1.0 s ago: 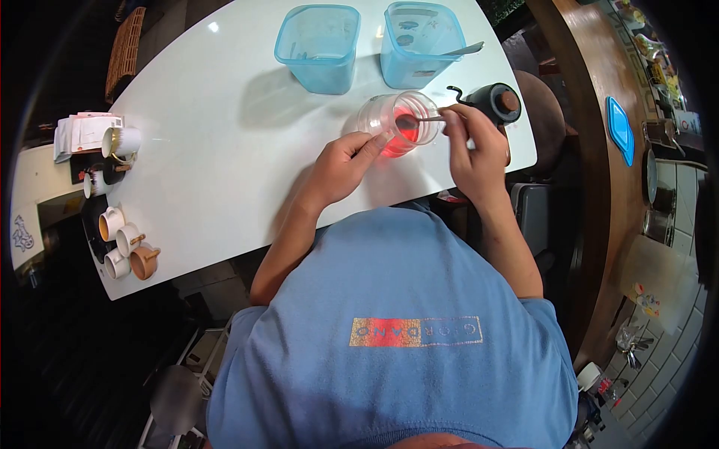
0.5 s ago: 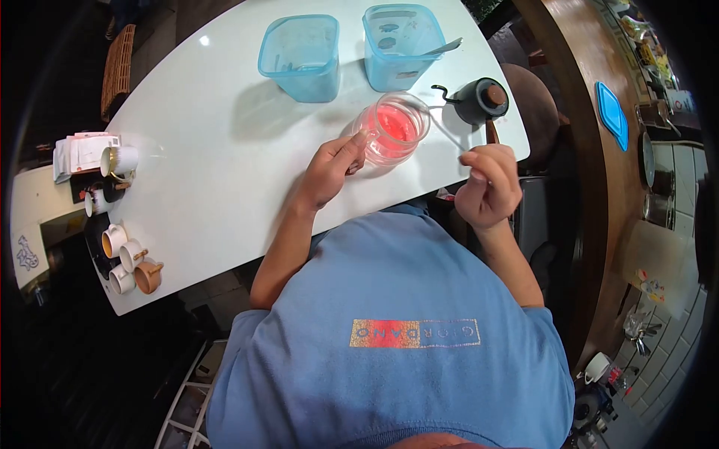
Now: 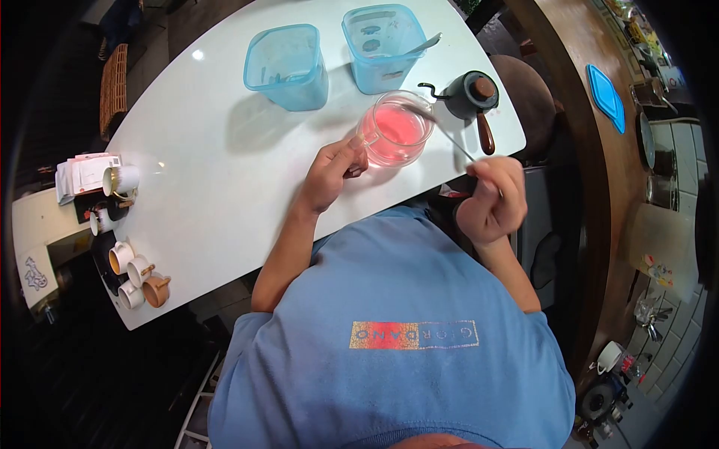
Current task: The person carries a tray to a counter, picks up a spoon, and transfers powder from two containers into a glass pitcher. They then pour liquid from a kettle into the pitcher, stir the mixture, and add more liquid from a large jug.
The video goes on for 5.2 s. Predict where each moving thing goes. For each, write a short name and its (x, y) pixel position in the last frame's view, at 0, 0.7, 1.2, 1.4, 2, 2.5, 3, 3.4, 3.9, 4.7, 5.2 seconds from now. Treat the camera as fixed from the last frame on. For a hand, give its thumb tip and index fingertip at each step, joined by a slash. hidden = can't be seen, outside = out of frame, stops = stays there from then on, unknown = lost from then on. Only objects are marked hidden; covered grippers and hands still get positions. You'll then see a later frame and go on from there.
glass pitcher with handle: (394, 130) (396, 130) (398, 133) (417, 132) (545, 161) (614, 214) (615, 224) (609, 222) (595, 222) (584, 231) (580, 236)
long metal spoon: (445, 134) (505, 128) (501, 123) stops
large translucent plastic jug with flower print: (663, 247) (663, 247) (663, 247) (663, 247) (663, 247) (663, 247) (663, 247) (671, 235) (674, 216) (662, 224) (653, 217)
left hand: (354, 135)/(350, 165) (353, 139)/(356, 169) (354, 147)/(358, 176) (368, 143)/(365, 171) (511, 150)/(498, 171) (604, 201)/(582, 215) (605, 216)/(585, 231) (598, 215)/(575, 234) (583, 217)/(558, 238) (570, 230)/(553, 249) (568, 236)/(552, 252)
right hand: (499, 178)/(492, 167) (518, 151)/(515, 142) (507, 145)/(520, 147) (532, 158)/(542, 160) (554, 191)/(567, 148) (625, 245)/(636, 232) (693, 304)/(692, 272) unknown

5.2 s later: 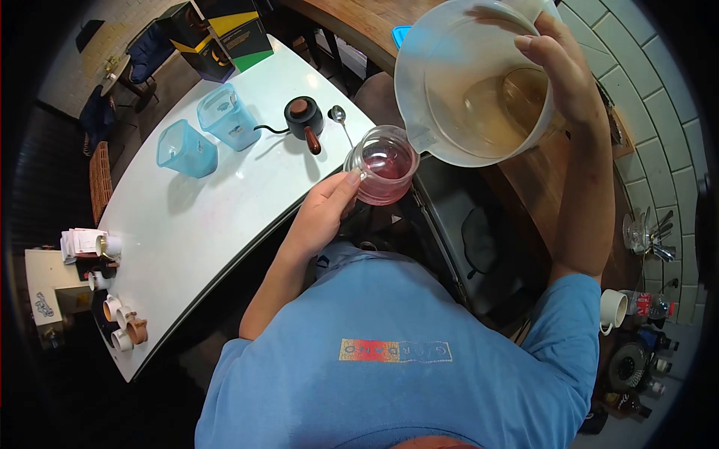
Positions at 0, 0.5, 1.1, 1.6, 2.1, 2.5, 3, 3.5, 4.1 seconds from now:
large translucent plastic jug with flower print: (481, 85) (472, 89) (467, 87) stops
right hand: (525, 45)/(488, 14) (507, 46)/(472, 17) (489, 48)/(457, 19) (483, 55)/(458, 23) (479, 52)/(452, 20) (475, 57)/(451, 24) (477, 48)/(451, 18) (469, 61)/(447, 27) (475, 53)/(446, 19)

